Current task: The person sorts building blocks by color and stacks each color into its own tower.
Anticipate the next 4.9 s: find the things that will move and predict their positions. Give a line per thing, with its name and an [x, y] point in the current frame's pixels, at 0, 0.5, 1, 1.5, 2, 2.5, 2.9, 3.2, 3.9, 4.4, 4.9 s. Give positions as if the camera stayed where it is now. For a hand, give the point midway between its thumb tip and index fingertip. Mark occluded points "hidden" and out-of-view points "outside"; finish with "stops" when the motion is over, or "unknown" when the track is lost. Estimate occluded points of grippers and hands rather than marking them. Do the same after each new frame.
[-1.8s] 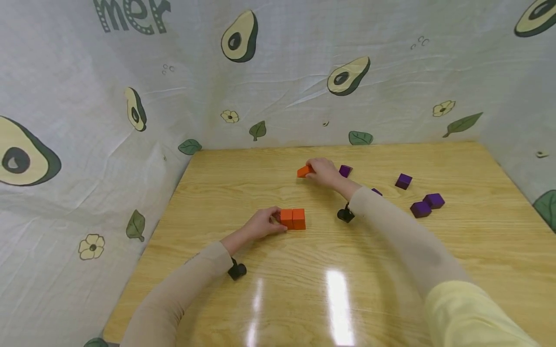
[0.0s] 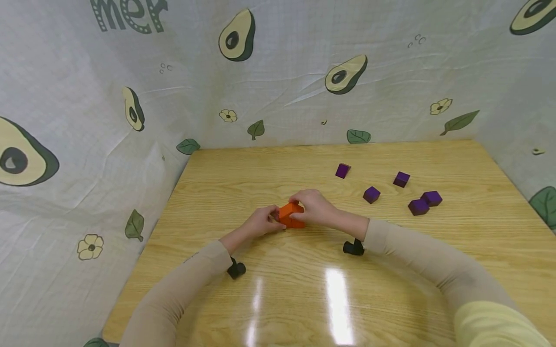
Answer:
left hand: [285, 224] [285, 224] [285, 224] [288, 218] [288, 210] [303, 189] [346, 195] [366, 200] [375, 194] [376, 198] [372, 201]
right hand: [290, 211] [290, 212] [292, 212] [301, 215] [306, 211] [382, 184] [423, 190] [423, 197] [385, 192] [379, 194] [377, 199]

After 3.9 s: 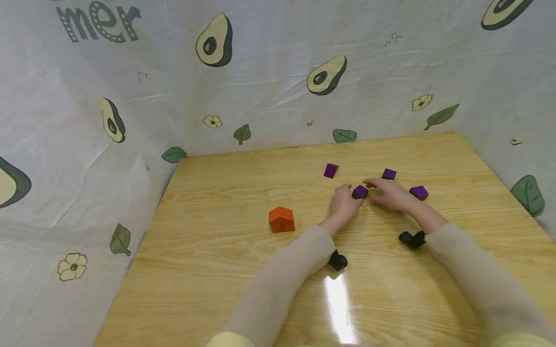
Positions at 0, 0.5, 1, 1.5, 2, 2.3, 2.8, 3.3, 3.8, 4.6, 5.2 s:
purple cube block: [360, 193] [359, 193] [357, 197] [348, 213] [340, 223] stops
purple cube block: [405, 203] [405, 203] [405, 203] [405, 203] [405, 203] [405, 203] [405, 203] [405, 203] [405, 203] [404, 203] [383, 210]
left hand: [362, 193] [364, 196] [360, 200] [350, 216] [341, 225] [339, 229] stops
right hand: [372, 190] [366, 193] [364, 197] [355, 217] [346, 227] [343, 230] [343, 231] [377, 205] [412, 202] [409, 204] [388, 211]

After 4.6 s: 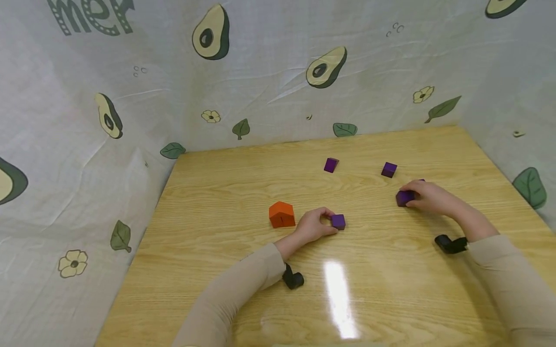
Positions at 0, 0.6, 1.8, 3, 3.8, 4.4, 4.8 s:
purple cube block: [405, 198] [384, 205] [354, 219] stops
right hand: [410, 199] [389, 206] [357, 222] [352, 223] [352, 222] [364, 204] [401, 183]

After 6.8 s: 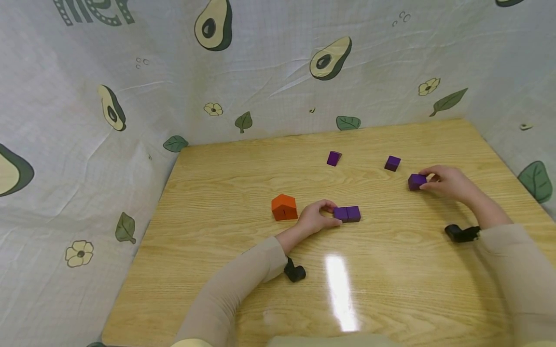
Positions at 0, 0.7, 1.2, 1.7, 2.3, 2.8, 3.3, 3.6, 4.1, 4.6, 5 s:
purple cube block: [417, 181] [386, 189] [365, 200] [350, 205] [342, 208] stops
right hand: [425, 180] [395, 190] [372, 202] [357, 207] [349, 210] stops

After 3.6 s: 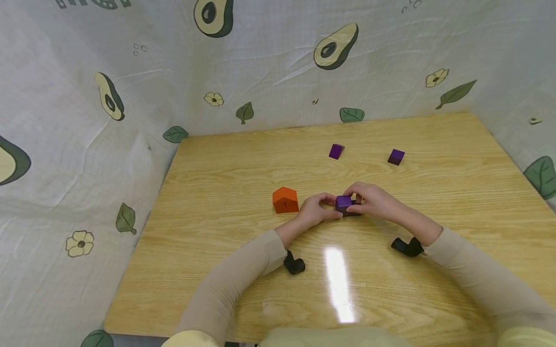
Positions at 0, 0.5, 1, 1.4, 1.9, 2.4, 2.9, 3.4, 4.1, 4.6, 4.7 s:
purple cube block: [396, 156] [396, 156] [396, 156] [396, 156] [396, 156] [396, 156] [396, 157] [395, 158] [393, 164] [386, 174] [384, 178]
right hand: [350, 205] [350, 204] [349, 204] [349, 204] [360, 195] [412, 154] [404, 155] [402, 156] [401, 163] [395, 174] [392, 179]

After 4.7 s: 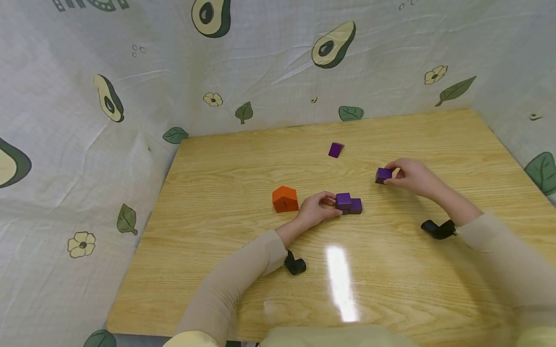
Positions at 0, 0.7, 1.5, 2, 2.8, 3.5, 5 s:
purple cube block: [383, 175] [364, 193] [358, 199] stops
right hand: [391, 177] [371, 196] [363, 202] [363, 202] [362, 202] [372, 159] [339, 150]

